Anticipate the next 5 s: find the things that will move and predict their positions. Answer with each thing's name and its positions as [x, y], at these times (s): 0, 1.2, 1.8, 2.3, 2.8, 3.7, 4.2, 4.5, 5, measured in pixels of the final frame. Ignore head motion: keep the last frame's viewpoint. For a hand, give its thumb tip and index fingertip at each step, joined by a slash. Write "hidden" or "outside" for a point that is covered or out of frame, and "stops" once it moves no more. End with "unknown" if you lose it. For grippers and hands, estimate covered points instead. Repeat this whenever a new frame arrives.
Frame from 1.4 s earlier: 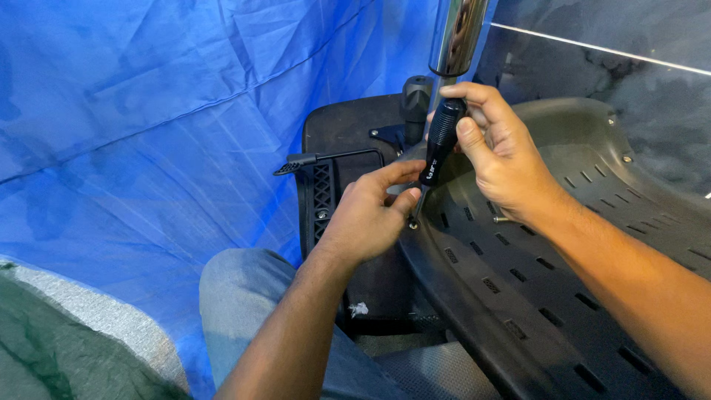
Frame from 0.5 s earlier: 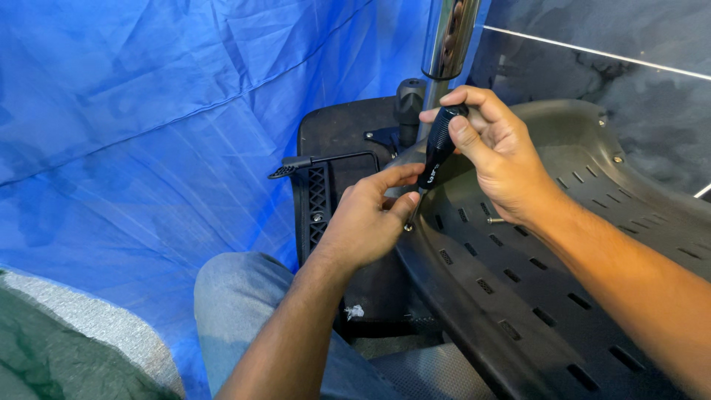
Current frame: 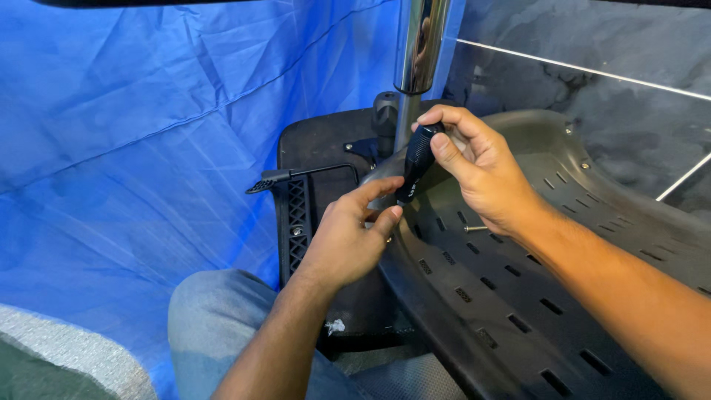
black-handled screwdriver: [412, 174] [412, 174] [409, 176] [404, 177] [409, 177] [405, 178] [404, 180] [408, 177] [388, 175]
left hand: [400, 211]/[401, 179] [402, 214]/[399, 176] [410, 204]/[403, 159] [408, 201]/[402, 174] [403, 204]/[401, 168] [408, 200]/[404, 185] [408, 205]/[403, 183] [407, 206]/[407, 183] [393, 198]/[391, 170]
right hand: [431, 141]/[420, 124] [428, 140]/[417, 124] [423, 145]/[407, 123] [421, 147]/[401, 136] [423, 150]/[408, 133] [428, 152]/[398, 144] [414, 161]/[393, 142] [430, 161]/[417, 130] [406, 325]/[411, 244]

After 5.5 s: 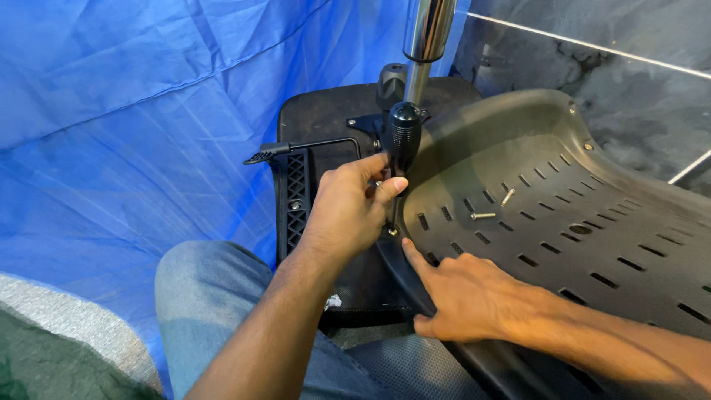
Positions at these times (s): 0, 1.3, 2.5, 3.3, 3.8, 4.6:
black-handled screwdriver: [401, 153] [418, 179] stops
small silver screw: [392, 232] [395, 256] stops
left hand: [404, 183]/[401, 164] [422, 213]/[391, 207] [430, 212]/[418, 201] [425, 213]/[406, 193] [423, 208]/[424, 190] [426, 211]/[425, 187]
right hand: [422, 325]/[416, 236] [429, 161]/[441, 124] [426, 153]/[433, 125] [425, 157]/[429, 126] [431, 151]/[430, 123] [435, 146]/[433, 121]

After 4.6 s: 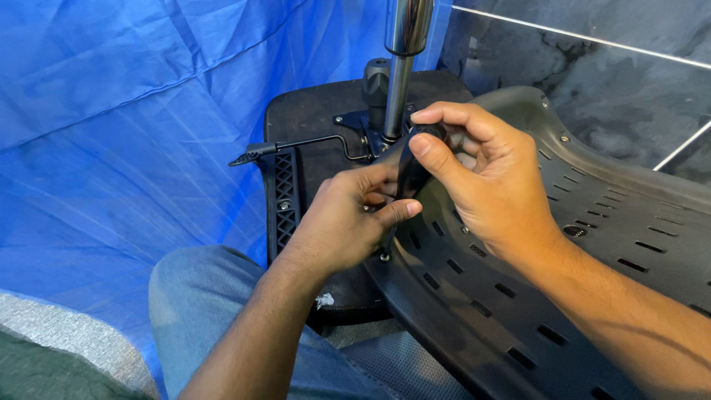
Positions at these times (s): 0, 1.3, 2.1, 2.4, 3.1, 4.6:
right hand: [420, 145]/[416, 119] [427, 149]/[432, 122] [424, 150]/[421, 122] [424, 151]/[416, 126] stops

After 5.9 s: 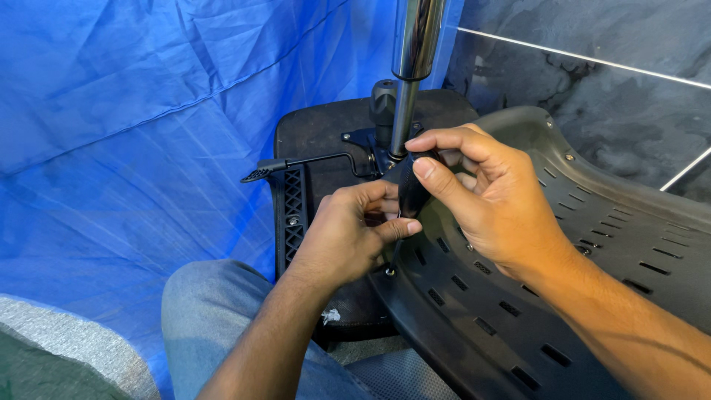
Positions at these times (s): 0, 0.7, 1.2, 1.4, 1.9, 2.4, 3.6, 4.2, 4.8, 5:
left hand: [417, 227]/[406, 207] [425, 232]/[393, 218] [417, 227]/[407, 205] [422, 228]/[404, 209] [427, 234]/[421, 194] [426, 229]/[411, 204] [423, 234]/[413, 213] [421, 226]/[420, 201] [422, 229]/[415, 200] [416, 222]/[417, 193]
right hand: [421, 171]/[409, 151] [419, 171]/[406, 152] [429, 165]/[412, 145] [435, 161]/[422, 144] [432, 169]/[421, 149] [435, 167]/[423, 144] [423, 177]/[409, 146] [432, 167]/[418, 144] [429, 171]/[416, 140] [432, 165]/[419, 134]

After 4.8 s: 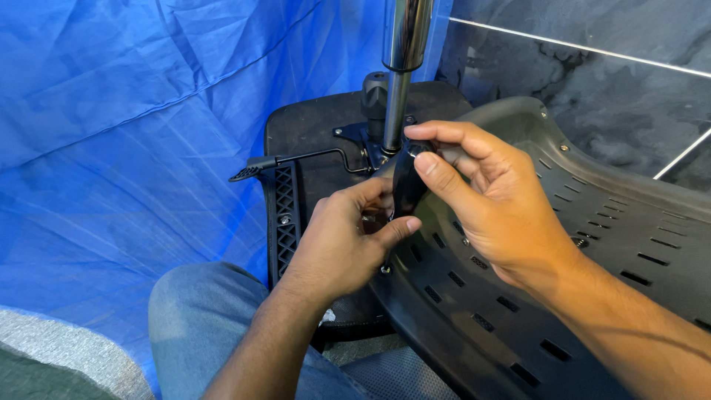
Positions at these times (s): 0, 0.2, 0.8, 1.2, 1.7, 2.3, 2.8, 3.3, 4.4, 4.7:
left hand: [417, 227]/[409, 198] [411, 220]/[412, 191] [416, 220]/[405, 200] [416, 221]/[411, 190] [418, 222]/[407, 202] [416, 221]/[413, 182] [420, 224]/[399, 204] [413, 225]/[414, 188] [407, 220]/[410, 186] [409, 220]/[398, 190]

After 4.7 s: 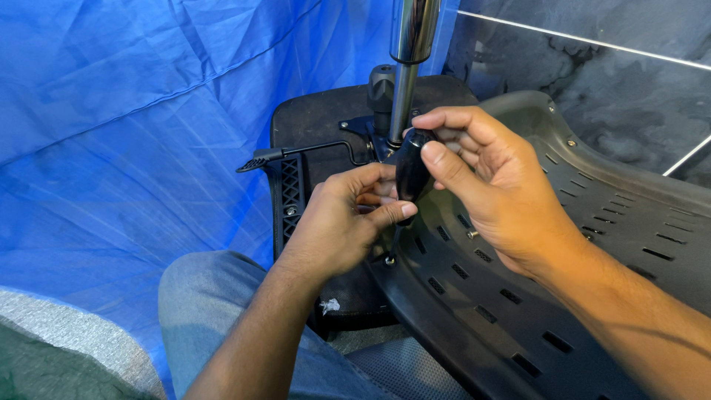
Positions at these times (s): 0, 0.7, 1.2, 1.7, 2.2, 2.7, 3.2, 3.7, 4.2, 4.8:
left hand: [413, 211]/[403, 181] [410, 207]/[410, 169] [431, 205]/[403, 194] [416, 199]/[413, 180] [417, 192]/[413, 170] [420, 200]/[419, 173] [414, 192]/[416, 168] [433, 201]/[424, 182] [424, 200]/[422, 177] [421, 198]/[417, 179]
right hand: [430, 153]/[416, 129] [430, 147]/[417, 128] [422, 151]/[405, 134] [422, 144]/[410, 114] [431, 135]/[405, 128] [423, 143]/[405, 126] [434, 140]/[416, 123] [427, 146]/[411, 132] [429, 145]/[414, 129] [444, 134]/[413, 138]

